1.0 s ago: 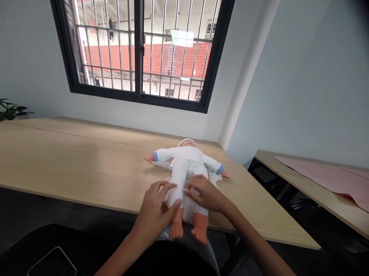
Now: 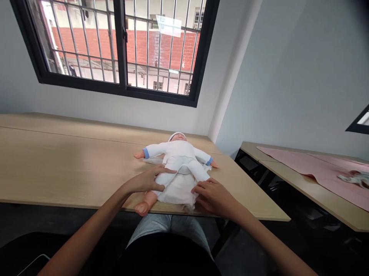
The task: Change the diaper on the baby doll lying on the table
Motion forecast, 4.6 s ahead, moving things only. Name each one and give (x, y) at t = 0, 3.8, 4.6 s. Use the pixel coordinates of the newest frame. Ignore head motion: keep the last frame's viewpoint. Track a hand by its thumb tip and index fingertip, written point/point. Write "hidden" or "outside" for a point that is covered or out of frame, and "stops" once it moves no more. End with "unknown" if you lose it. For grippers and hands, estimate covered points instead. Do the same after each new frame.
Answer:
white diaper with orange trim: (180, 188) (182, 159) (183, 161)
left hand: (163, 186)/(177, 172) (161, 141)/(163, 144) (196, 156)/(195, 158)
right hand: (197, 199)/(195, 196) (194, 152)/(195, 155) (195, 169)/(195, 163)

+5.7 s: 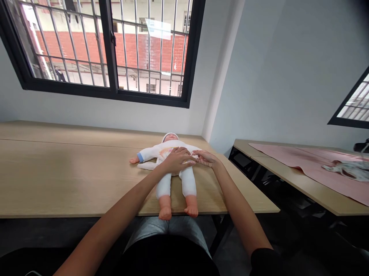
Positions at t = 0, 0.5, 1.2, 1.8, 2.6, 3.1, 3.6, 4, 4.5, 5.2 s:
white diaper with orange trim: (175, 163) (175, 162) (172, 156) (171, 152) (171, 151) (173, 150) (173, 154) (176, 158) stops
left hand: (194, 163)/(197, 161) (194, 163)/(193, 160) (192, 159)/(194, 155) (191, 157)/(192, 154) (192, 157)/(191, 155) unknown
right hand: (192, 154)/(193, 153) (194, 155)/(192, 152) (192, 152)/(191, 149) (192, 150)/(191, 148) (192, 150)/(191, 147) (194, 148)/(193, 143) (195, 147)/(196, 144) (196, 149)/(197, 145) (196, 149)/(198, 146) (187, 150)/(189, 150)

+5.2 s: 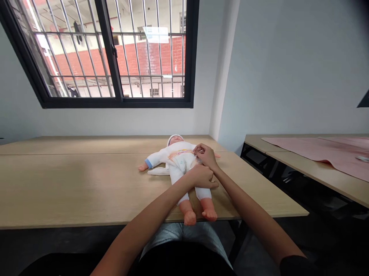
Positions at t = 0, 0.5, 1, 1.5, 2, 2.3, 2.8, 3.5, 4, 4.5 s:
left hand: (217, 183)/(207, 183) (217, 193)/(204, 191) unknown
right hand: (194, 151)/(196, 151) (203, 143)/(202, 144) (198, 150)/(197, 151) (202, 149)/(202, 151) (200, 150)/(201, 153) (178, 153)/(180, 154) (161, 163)/(162, 163) (170, 150)/(172, 156) (177, 150)/(179, 154) (180, 149)/(183, 155)

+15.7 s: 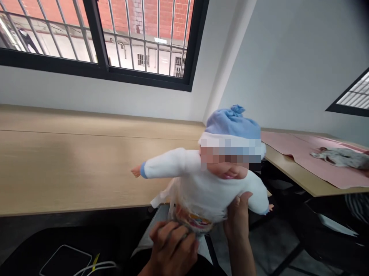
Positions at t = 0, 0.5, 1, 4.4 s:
baby doll in white outfit and blue hat: (203, 203) (197, 193) hidden hidden
right hand: (248, 191)/(226, 176) (237, 187)/(223, 175) unknown

